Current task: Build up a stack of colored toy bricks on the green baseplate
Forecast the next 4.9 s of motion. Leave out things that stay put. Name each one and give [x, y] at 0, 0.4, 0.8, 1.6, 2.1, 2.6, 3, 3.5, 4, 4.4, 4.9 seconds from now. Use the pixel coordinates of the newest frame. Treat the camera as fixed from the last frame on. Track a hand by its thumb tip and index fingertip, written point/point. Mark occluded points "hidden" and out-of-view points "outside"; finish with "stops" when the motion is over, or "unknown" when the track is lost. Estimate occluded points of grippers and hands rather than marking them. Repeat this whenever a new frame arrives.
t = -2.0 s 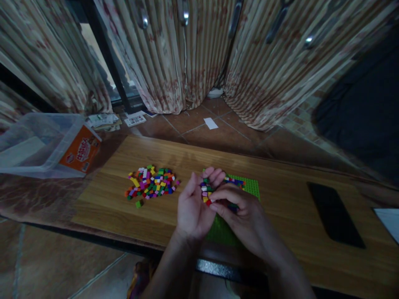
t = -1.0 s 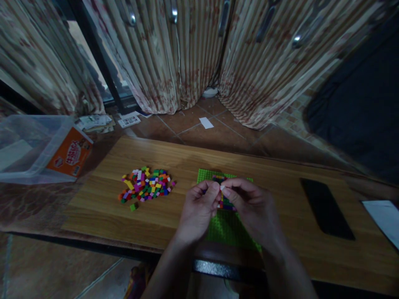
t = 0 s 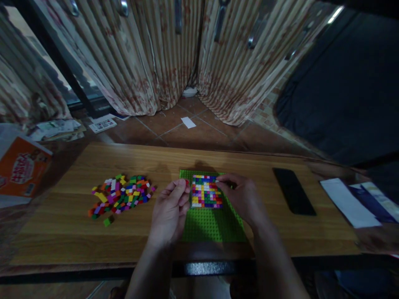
small red brick: hidden hidden hidden hidden [200, 187] [231, 174] [221, 178] [219, 178] [219, 179] [216, 179] [217, 181]
left hand: [191, 181]/[187, 186] [190, 182]/[186, 186] [191, 181]/[186, 186] [193, 182]/[189, 189] [199, 182]/[200, 193] [189, 180]/[194, 186] [181, 183]/[189, 184] [183, 183]/[189, 184] [185, 182]/[189, 183] [185, 182]/[189, 183] [173, 181]/[181, 183]
right hand: [219, 182]/[215, 183] [220, 180]/[219, 177] [220, 177]/[220, 175] [216, 178]/[214, 179] [205, 189]/[198, 182] [233, 175]/[230, 176] [223, 181]/[219, 182] [219, 181]/[220, 181] [220, 174]/[214, 175] [217, 176]/[212, 178] [217, 180]/[215, 171]

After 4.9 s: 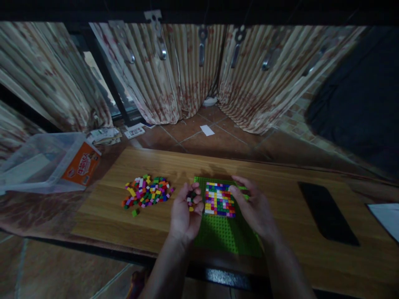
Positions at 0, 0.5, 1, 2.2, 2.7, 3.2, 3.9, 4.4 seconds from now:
handful of small colored bricks: [191, 199] [199, 194] [197, 203] hidden hidden hidden [190, 200] [191, 202]
small yellow brick: hidden [201, 199] [200, 204] [206, 191] [205, 190] [205, 191] hidden hidden
left hand: [190, 184]/[197, 185] [179, 178]/[200, 173] [176, 185]/[200, 178] [204, 192]/[209, 193] [205, 192]/[211, 197] [206, 193]/[213, 200] [168, 182]/[192, 173] [167, 183]/[196, 174]
right hand: [232, 186]/[231, 178] [215, 201]/[210, 195] [201, 206]/[196, 204] [210, 189]/[207, 186] [210, 189]/[207, 192] [210, 190]/[205, 193] [210, 198]/[205, 195] [200, 204]/[195, 201]

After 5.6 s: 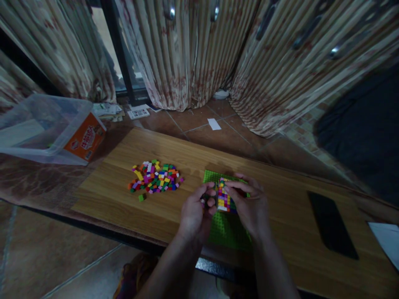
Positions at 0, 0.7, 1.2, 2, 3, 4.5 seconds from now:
left hand: [208, 187]/[212, 185] [208, 186]/[213, 185] [207, 187]/[211, 185] [192, 175]/[214, 174] [203, 185]/[207, 184] [207, 187]/[211, 185]
right hand: [227, 186]/[225, 185] [227, 183]/[227, 181] [225, 181]/[224, 180] [228, 191]/[222, 186] [238, 188]/[234, 183] [232, 189]/[227, 183]

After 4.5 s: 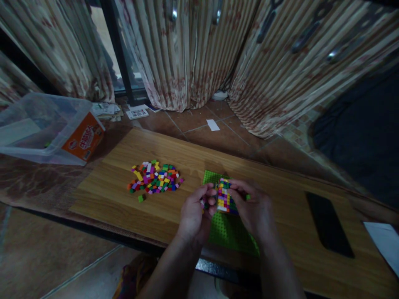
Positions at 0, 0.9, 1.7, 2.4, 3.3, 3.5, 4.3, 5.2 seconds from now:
handful of small colored bricks: [204, 202] [202, 203] [214, 200] [204, 199] [202, 201] [203, 200] [204, 200] [206, 199]
small pink brick: hidden hidden [219, 193] [238, 186] [243, 181] [236, 181] hidden hidden
small white brick: hidden hidden [216, 198] [204, 197] [203, 198] [203, 198] [205, 197] [217, 193]
left hand: [208, 187]/[211, 186] [205, 184]/[210, 183] [196, 173]/[221, 172] [195, 178]/[207, 179] [195, 179]/[206, 180] [195, 179]/[206, 180] [192, 177]/[209, 177] [199, 175]/[215, 178]
right hand: [232, 189]/[227, 183] [228, 182]/[224, 180] [221, 195]/[214, 191] [243, 187]/[234, 185] [243, 183]/[239, 183] [239, 182]/[236, 180] [234, 183]/[232, 180] [222, 199]/[215, 189]

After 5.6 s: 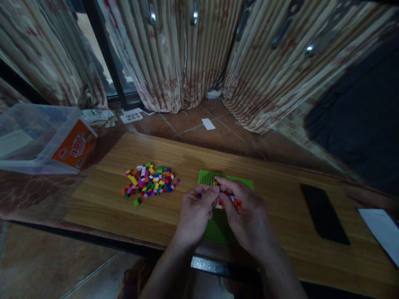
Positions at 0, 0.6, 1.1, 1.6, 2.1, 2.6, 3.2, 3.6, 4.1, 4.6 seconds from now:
small white brick: [211, 190] [213, 187] [210, 185] [210, 185] [210, 185] [210, 185] [210, 186] [210, 186] [215, 187] [221, 187]
left hand: [222, 186]/[217, 198] [215, 185]/[213, 191] [212, 185]/[210, 189] [211, 184]/[211, 189] [212, 184]/[212, 189] [211, 184]/[211, 189] [212, 184]/[211, 189] [211, 184]/[211, 189] [217, 186]/[214, 190] [225, 188]/[222, 200]
right hand: [223, 194]/[214, 181] [238, 187]/[230, 180] [244, 183]/[238, 182] [245, 183]/[236, 176] [236, 187]/[229, 183] [230, 186]/[224, 183] [235, 182]/[230, 177] [229, 182]/[226, 178] [232, 182]/[228, 177] [226, 191]/[219, 187]

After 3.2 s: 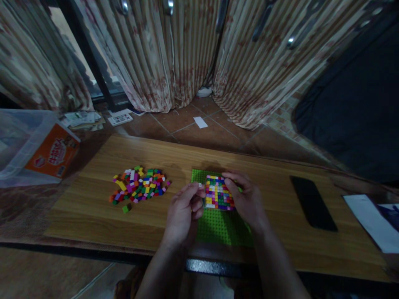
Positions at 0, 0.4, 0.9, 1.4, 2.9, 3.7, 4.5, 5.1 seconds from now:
small white brick: [201, 186] [201, 186] [206, 187] [212, 187] [222, 180] hidden hidden hidden
left hand: [203, 185]/[202, 190] [202, 185]/[202, 189] [208, 187]/[206, 190] [215, 188]/[214, 200] [203, 184]/[206, 186] [204, 185]/[206, 186] [188, 177]/[202, 175] [174, 175]/[203, 169]
right hand: [227, 180]/[222, 175] [221, 181]/[218, 176] [224, 180]/[220, 175] [217, 191]/[210, 187] [227, 186]/[221, 174] [229, 178]/[226, 174] [226, 180]/[222, 175] [200, 207]/[193, 205]

